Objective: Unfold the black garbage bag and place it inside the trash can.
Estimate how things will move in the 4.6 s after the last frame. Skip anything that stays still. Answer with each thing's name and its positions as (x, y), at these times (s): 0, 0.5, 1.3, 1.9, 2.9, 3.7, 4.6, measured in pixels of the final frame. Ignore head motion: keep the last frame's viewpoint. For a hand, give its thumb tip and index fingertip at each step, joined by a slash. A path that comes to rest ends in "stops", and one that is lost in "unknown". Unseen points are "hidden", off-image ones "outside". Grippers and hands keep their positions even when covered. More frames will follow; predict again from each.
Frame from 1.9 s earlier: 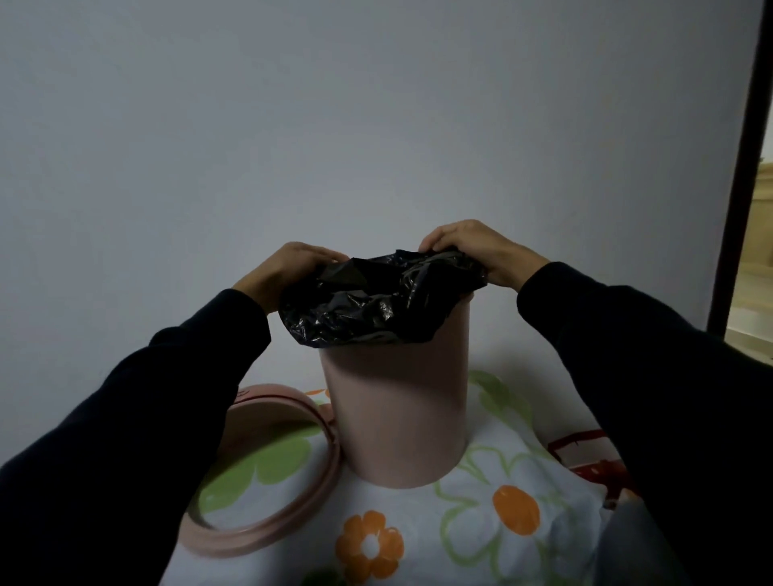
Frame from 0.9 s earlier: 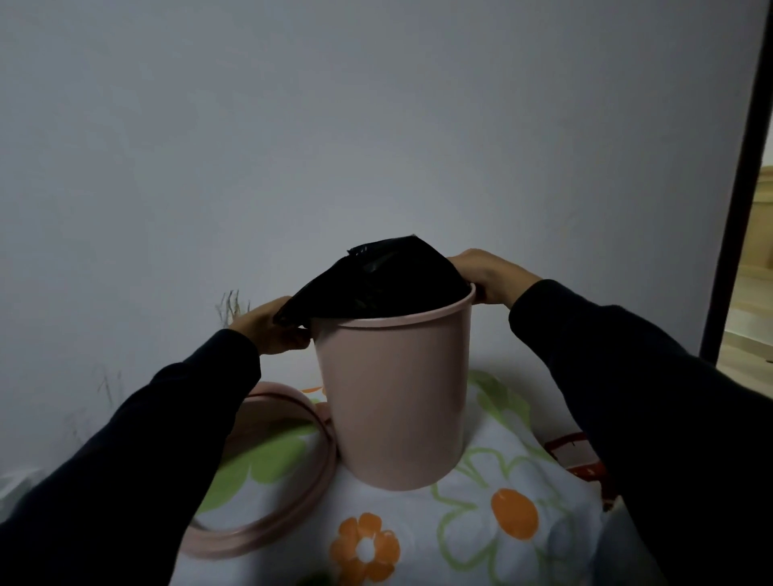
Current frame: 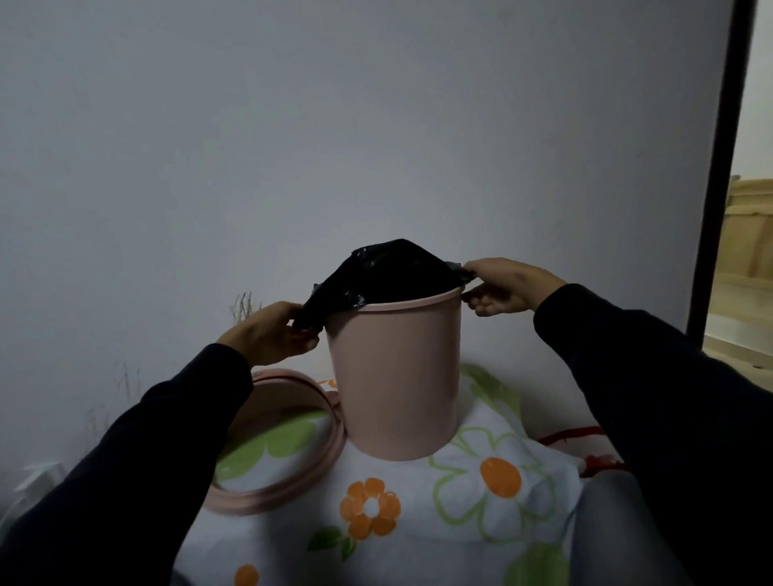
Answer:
black garbage bag: (384, 275) (382, 284) (391, 297) (388, 298) (391, 312) (391, 323) (391, 327)
left hand: (305, 320)/(317, 321) (298, 341)/(323, 320) (319, 344)/(322, 306) (309, 316)/(312, 276) (312, 340)/(312, 330) (319, 364)/(331, 357) (296, 290)/(314, 298)
right hand: (466, 280)/(464, 286) (481, 293)/(464, 278) (475, 313)/(453, 272) (479, 274)/(465, 247) (479, 287)/(471, 280) (470, 327)/(466, 326) (456, 256)/(450, 274)

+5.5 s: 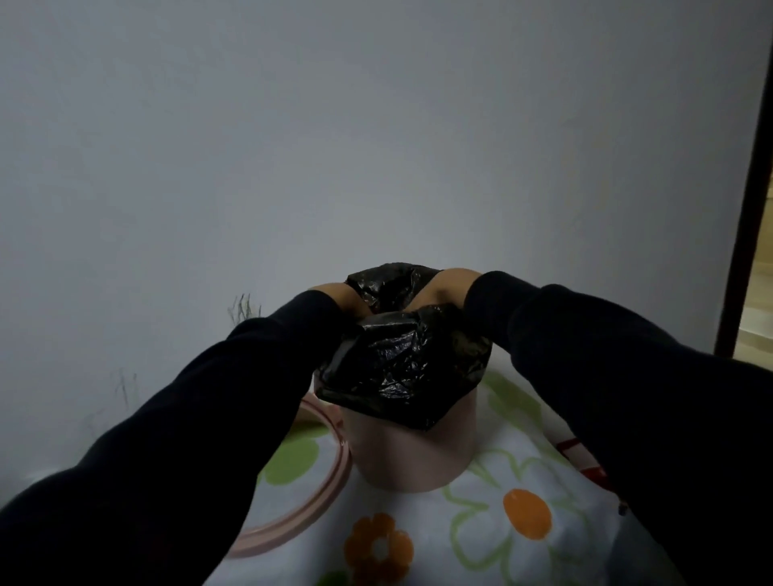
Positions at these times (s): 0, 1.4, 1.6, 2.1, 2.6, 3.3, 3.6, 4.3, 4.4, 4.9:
left hand: (373, 329)/(363, 330) (367, 328)/(361, 326) (366, 319)/(361, 317) (350, 262)/(360, 263) (336, 298)/(339, 293) (346, 298)/(357, 277) (350, 314)/(362, 315) (378, 328)/(381, 328) (378, 320)/(388, 327) (370, 334)/(385, 324)
right hand: (404, 322)/(419, 323) (409, 316)/(413, 323) (402, 302)/(406, 304) (438, 240)/(426, 236) (459, 285)/(454, 279) (443, 290)/(443, 284) (457, 289)/(452, 284) (429, 323)/(440, 327) (415, 332)/(422, 341) (455, 335)/(428, 324)

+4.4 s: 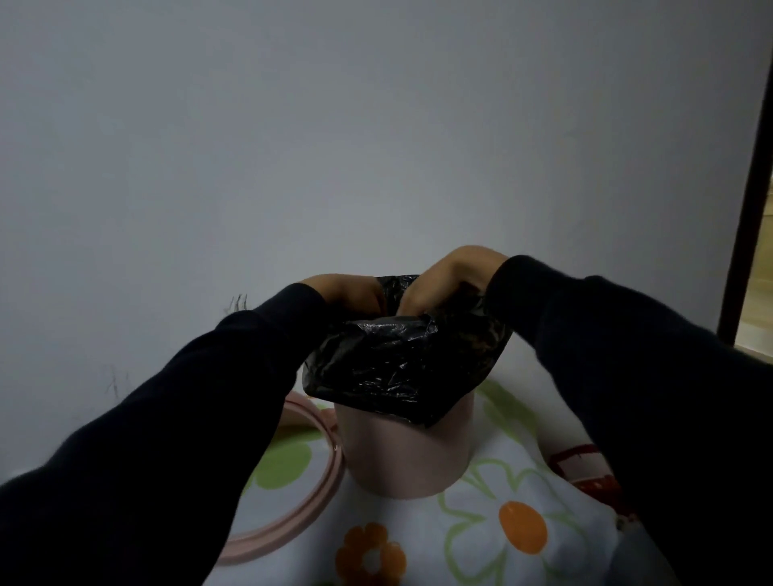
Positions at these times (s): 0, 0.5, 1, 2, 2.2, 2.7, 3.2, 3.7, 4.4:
black garbage bag: (403, 352) (406, 357) (404, 360) (401, 364) (402, 364) (403, 346) (405, 342) (399, 335) (398, 338)
left hand: (375, 325)/(385, 332) (366, 339)/(382, 329) (383, 350)/(387, 348) (381, 334)/(386, 342) (387, 332)/(386, 342) (325, 311)/(327, 331) (317, 299)/(321, 302) (346, 296)/(335, 291) (344, 294)/(351, 293)
right hand: (412, 338)/(419, 347) (452, 342)/(425, 330) (429, 350)/(416, 341) (402, 331)/(406, 334) (401, 323)/(420, 342) (483, 305)/(484, 325) (468, 288)/(476, 300) (446, 293)/(463, 286) (435, 300)/(443, 291)

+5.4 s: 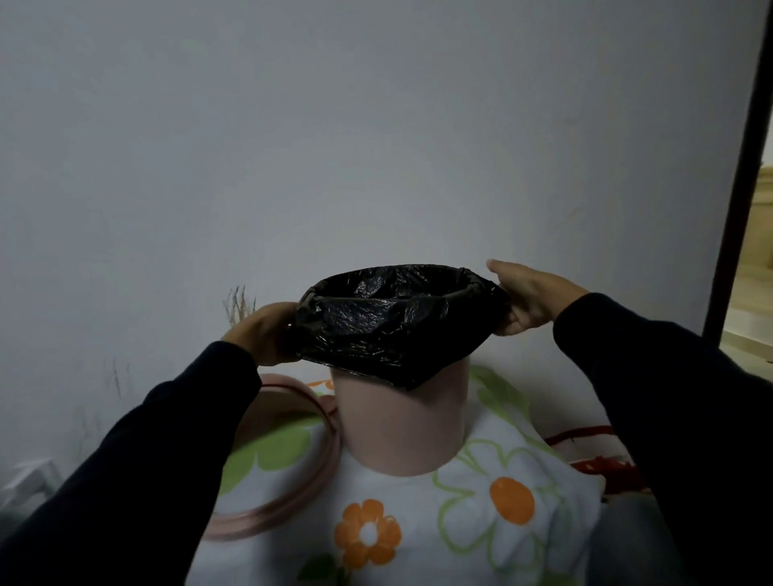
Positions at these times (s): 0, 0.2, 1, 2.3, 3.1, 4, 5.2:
pink bear-face trash can lid: (266, 453) (266, 453) (266, 453) (266, 453) (266, 453) (266, 453) (246, 460)
left hand: (313, 318)/(321, 327) (311, 335)/(327, 340) (313, 239)/(340, 233) (367, 321)/(362, 319) (374, 304)/(372, 309) (316, 275)/(340, 274) (199, 424)/(200, 412)
right hand: (486, 268)/(482, 300) (477, 299)/(477, 299) (433, 222)/(428, 227) (435, 311)/(439, 309) (404, 288)/(404, 293) (395, 252)/(382, 267) (278, 388)/(280, 354)

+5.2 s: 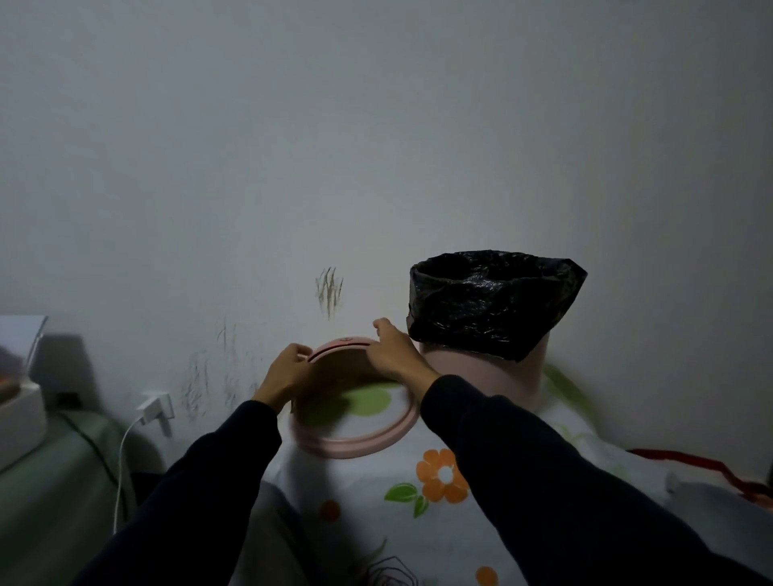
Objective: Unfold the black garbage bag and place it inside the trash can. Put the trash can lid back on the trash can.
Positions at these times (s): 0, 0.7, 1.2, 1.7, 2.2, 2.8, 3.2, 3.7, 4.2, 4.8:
pink bear-face trash can lid: (354, 396) (345, 396) (315, 353) (350, 265) (481, 217) (499, 232) (493, 239) (488, 247) (495, 245) (497, 241)
left hand: (313, 367)/(310, 360) (288, 399)/(286, 398) (270, 370)/(267, 375) (306, 294)/(301, 288) (410, 245)/(404, 236) (426, 249)/(425, 246) (426, 254)/(425, 263) (422, 264)/(424, 286) (445, 260)/(448, 264) (421, 258)/(425, 261)
right hand: (376, 348)/(377, 322) (399, 377)/(384, 346) (369, 336)/(351, 287) (416, 249)/(389, 200) (551, 211)/(529, 189) (556, 230)/(548, 238) (550, 241)/(541, 240) (541, 265)/(535, 274) (547, 260)/(540, 247) (583, 264)/(562, 252)

